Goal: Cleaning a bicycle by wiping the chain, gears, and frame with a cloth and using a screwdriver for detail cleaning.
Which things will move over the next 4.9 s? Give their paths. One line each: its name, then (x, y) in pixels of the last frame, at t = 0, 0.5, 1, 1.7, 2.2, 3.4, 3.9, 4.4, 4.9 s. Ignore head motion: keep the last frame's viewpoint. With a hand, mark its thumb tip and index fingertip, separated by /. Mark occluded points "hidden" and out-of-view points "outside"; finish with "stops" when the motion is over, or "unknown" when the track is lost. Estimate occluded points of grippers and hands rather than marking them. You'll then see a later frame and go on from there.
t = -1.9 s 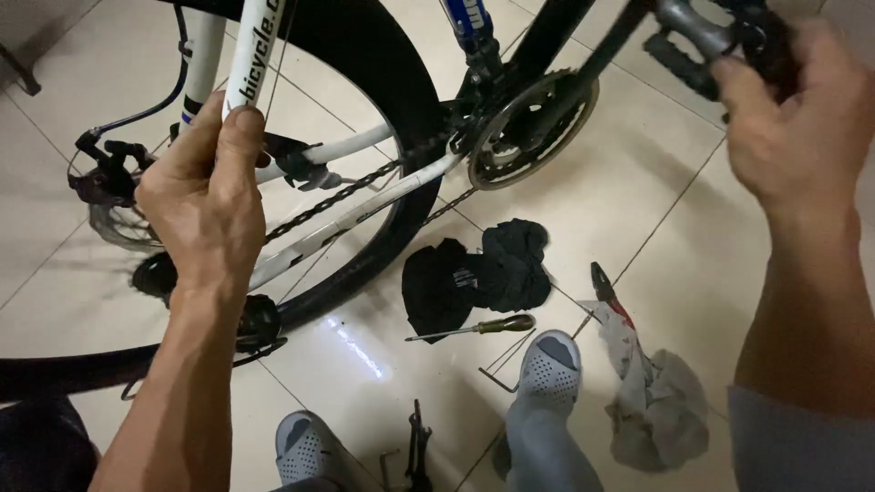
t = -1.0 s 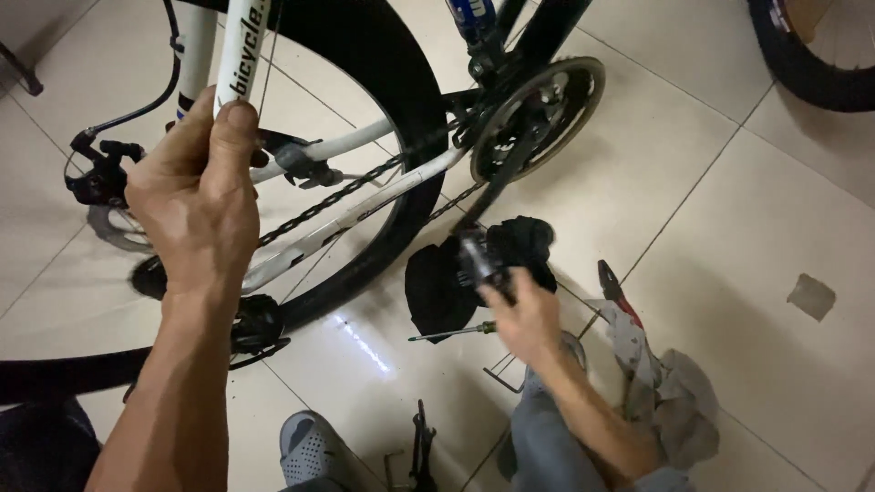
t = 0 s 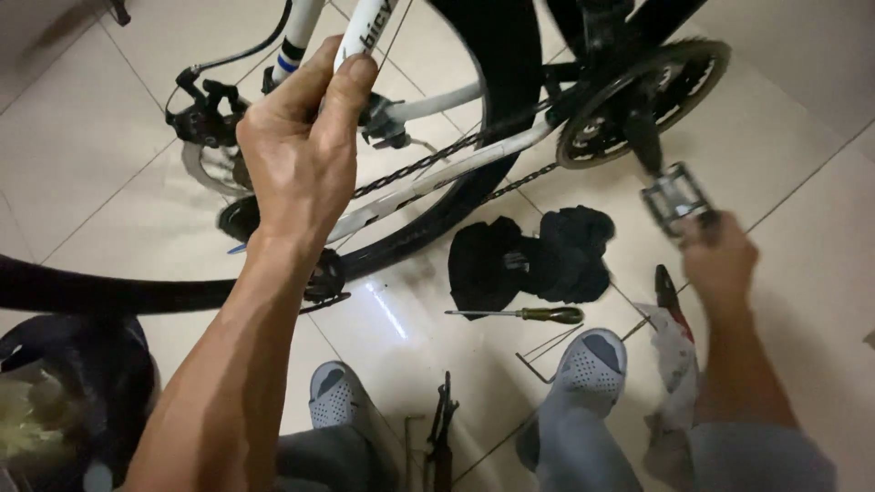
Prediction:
white and blue mountain bicycle: (451, 109) (452, 125) (440, 141) (420, 170) stops
metal bicycle pedal on crank: (678, 202) (611, 219) (605, 228) stops
black cleaning cloth: (488, 265) (488, 265) (488, 265) (488, 265) (488, 265) (488, 265) (484, 267) (457, 282) (365, 379)
left hand: (362, 66)/(348, 35) (366, 62)/(341, 130) unknown
right hand: (692, 222)/(704, 219) (613, 243)/(621, 240) (595, 313)/(625, 292) (491, 348)/(506, 319) (412, 426)/(420, 416) (495, 313)/(501, 291) (497, 295)/(505, 286) (495, 276)/(480, 258) (348, 394)/(342, 360)

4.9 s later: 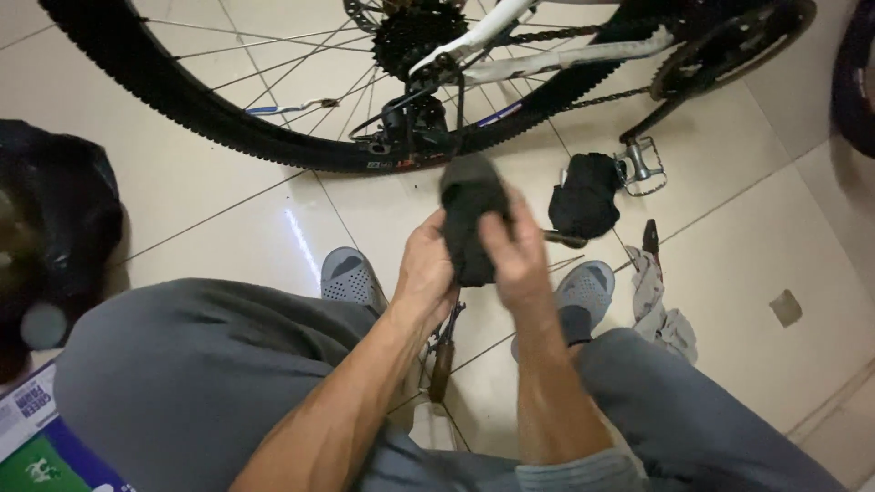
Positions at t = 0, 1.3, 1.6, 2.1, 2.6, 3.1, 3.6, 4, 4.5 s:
black cleaning cloth: (473, 219) (554, 125) (470, 148) (551, 122) (537, 125) (448, 173) (497, 196) (458, 223) (531, 88)
left hand: (481, 223)/(479, 207) (452, 119)/(422, 145) (453, 123)/(429, 147) (452, 120)/(429, 147) (452, 123)/(430, 146) (453, 120)/(432, 143) (461, 175)/(427, 187) (452, 192)/(438, 191) (480, 146)/(469, 151)
right hand: (495, 207)/(491, 178) (565, 90)/(578, 124) (474, 111)/(492, 143) (543, 89)/(547, 115) (542, 81)/(550, 116) (440, 148)/(448, 151) (488, 174)/(499, 162) (439, 235)/(443, 190) (525, 98)/(548, 51)

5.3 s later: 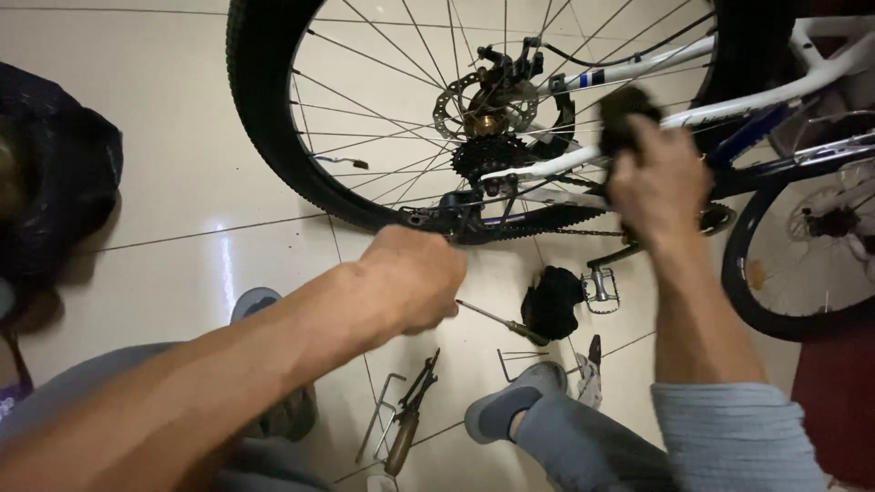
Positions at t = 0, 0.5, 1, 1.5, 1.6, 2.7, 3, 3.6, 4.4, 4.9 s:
black cleaning cloth: (628, 123) (560, 148) (572, 81) (591, 66) (565, 87) (546, 12) (532, 80) (435, 81) (458, 102) (425, 77)
left hand: (447, 309)/(431, 292) (454, 182)/(430, 166) (425, 45)/(386, 48) (390, 11)/(391, 31) (390, 13)/(390, 30) (375, 25)/(377, 28) (377, 25)/(377, 34) (370, 29)/(387, 34) (368, 42)/(390, 52) (363, 44)/(357, 63)
right hand: (619, 159)/(623, 122) (568, 169)/(566, 139) (589, 31)/(600, 32) (606, 20)/(622, 10) (575, 48)/(594, 35) outside (516, 82)/(535, 79) (440, 56)/(451, 50) (449, 98)/(462, 91) (410, 93)/(421, 76)

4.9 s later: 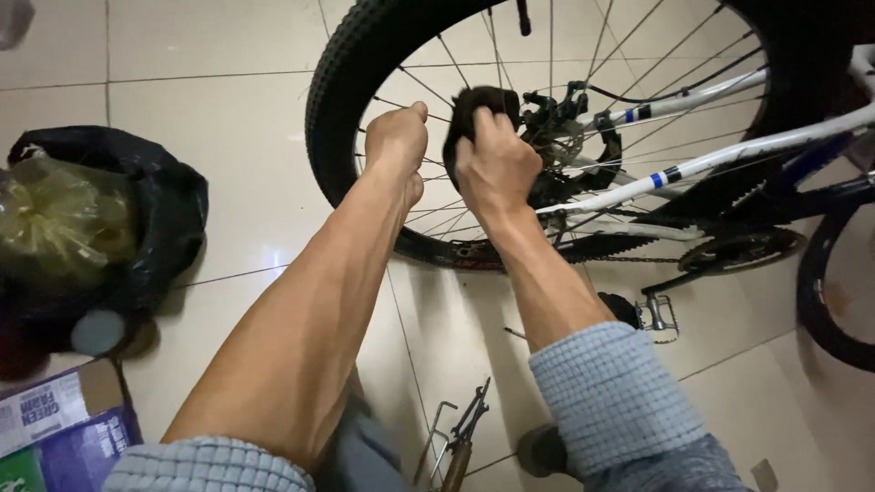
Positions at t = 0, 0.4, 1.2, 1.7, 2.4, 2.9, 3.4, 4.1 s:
black cleaning cloth: (477, 127) (570, 156) (549, 167) (517, 162) (513, 148) (464, 172) (436, 183) (410, 199)
left hand: (423, 107)/(415, 119) (480, 85)/(451, 103) (465, 84)/(467, 112) (461, 84)/(466, 114) (454, 87)/(454, 119) (366, 170)/(374, 181) (367, 157)/(366, 167) (401, 142)/(402, 156)
right hand: (463, 141)/(473, 127) (589, 146)/(628, 130) (554, 173)/(561, 180) (510, 157)/(532, 169) (502, 157)/(511, 157) (457, 186)/(457, 185) (430, 185)/(440, 178) (420, 187)/(418, 184)

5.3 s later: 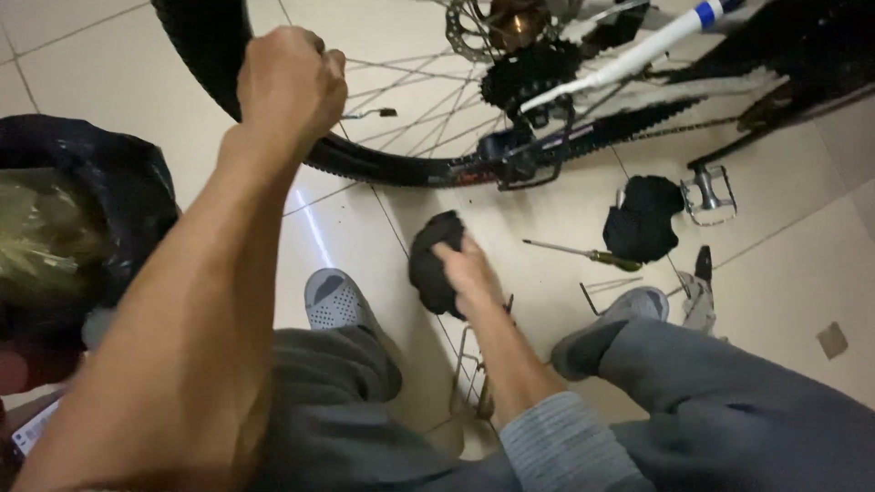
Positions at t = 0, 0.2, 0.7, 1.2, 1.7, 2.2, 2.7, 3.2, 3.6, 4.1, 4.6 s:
black cleaning cloth: (436, 262) (483, 270) (475, 294) (491, 319) (486, 318) (480, 323) (484, 329) (487, 328) (486, 327) (487, 331) (482, 255)
left hand: (329, 58)/(321, 91) (338, 64)/(321, 56) (380, 102)/(349, 91) (417, 131)/(398, 72) (417, 143)/(402, 109) (433, 148)/(422, 140) (476, 137)/(443, 143) (438, 132)/(434, 145) (457, 140)/(443, 141) (466, 144)/(467, 150) (479, 239)/(443, 234)
right hand: (436, 246)/(452, 236) (491, 250)/(494, 239) (479, 271)/(491, 265) (492, 300)/(513, 297) (488, 301)/(509, 296) (479, 304)/(497, 298) (483, 310)/(509, 304) (486, 312)/(507, 304) (484, 310)/(505, 302) (474, 334)/(494, 307) (486, 274)/(513, 228)

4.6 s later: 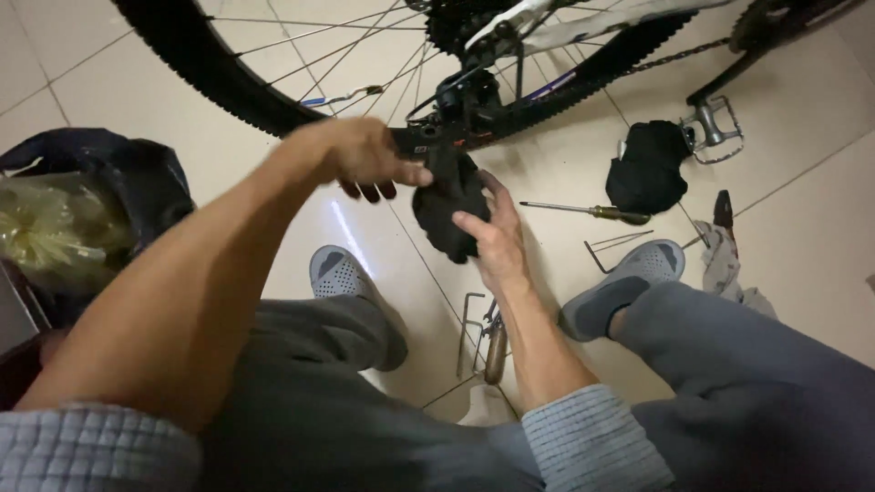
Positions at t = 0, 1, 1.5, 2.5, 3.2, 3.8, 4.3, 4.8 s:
black cleaning cloth: (450, 202) (450, 219) (468, 205) (446, 233) (438, 243) (415, 241) (432, 251) (441, 222)
left hand: (430, 177)/(403, 181) (458, 189)/(448, 181) (471, 181)/(464, 174) (447, 216)/(442, 210) (436, 230)/(433, 230) (409, 215)/(406, 219) (427, 238)/(417, 233) (425, 314)/(434, 289)
right hand: (451, 218)/(482, 175) (453, 200)/(462, 171) (478, 180)/(483, 167) (450, 199)/(452, 191) (435, 210)/(441, 206) (404, 232)/(411, 212) (411, 244)/(421, 236) (427, 221)/(443, 207)

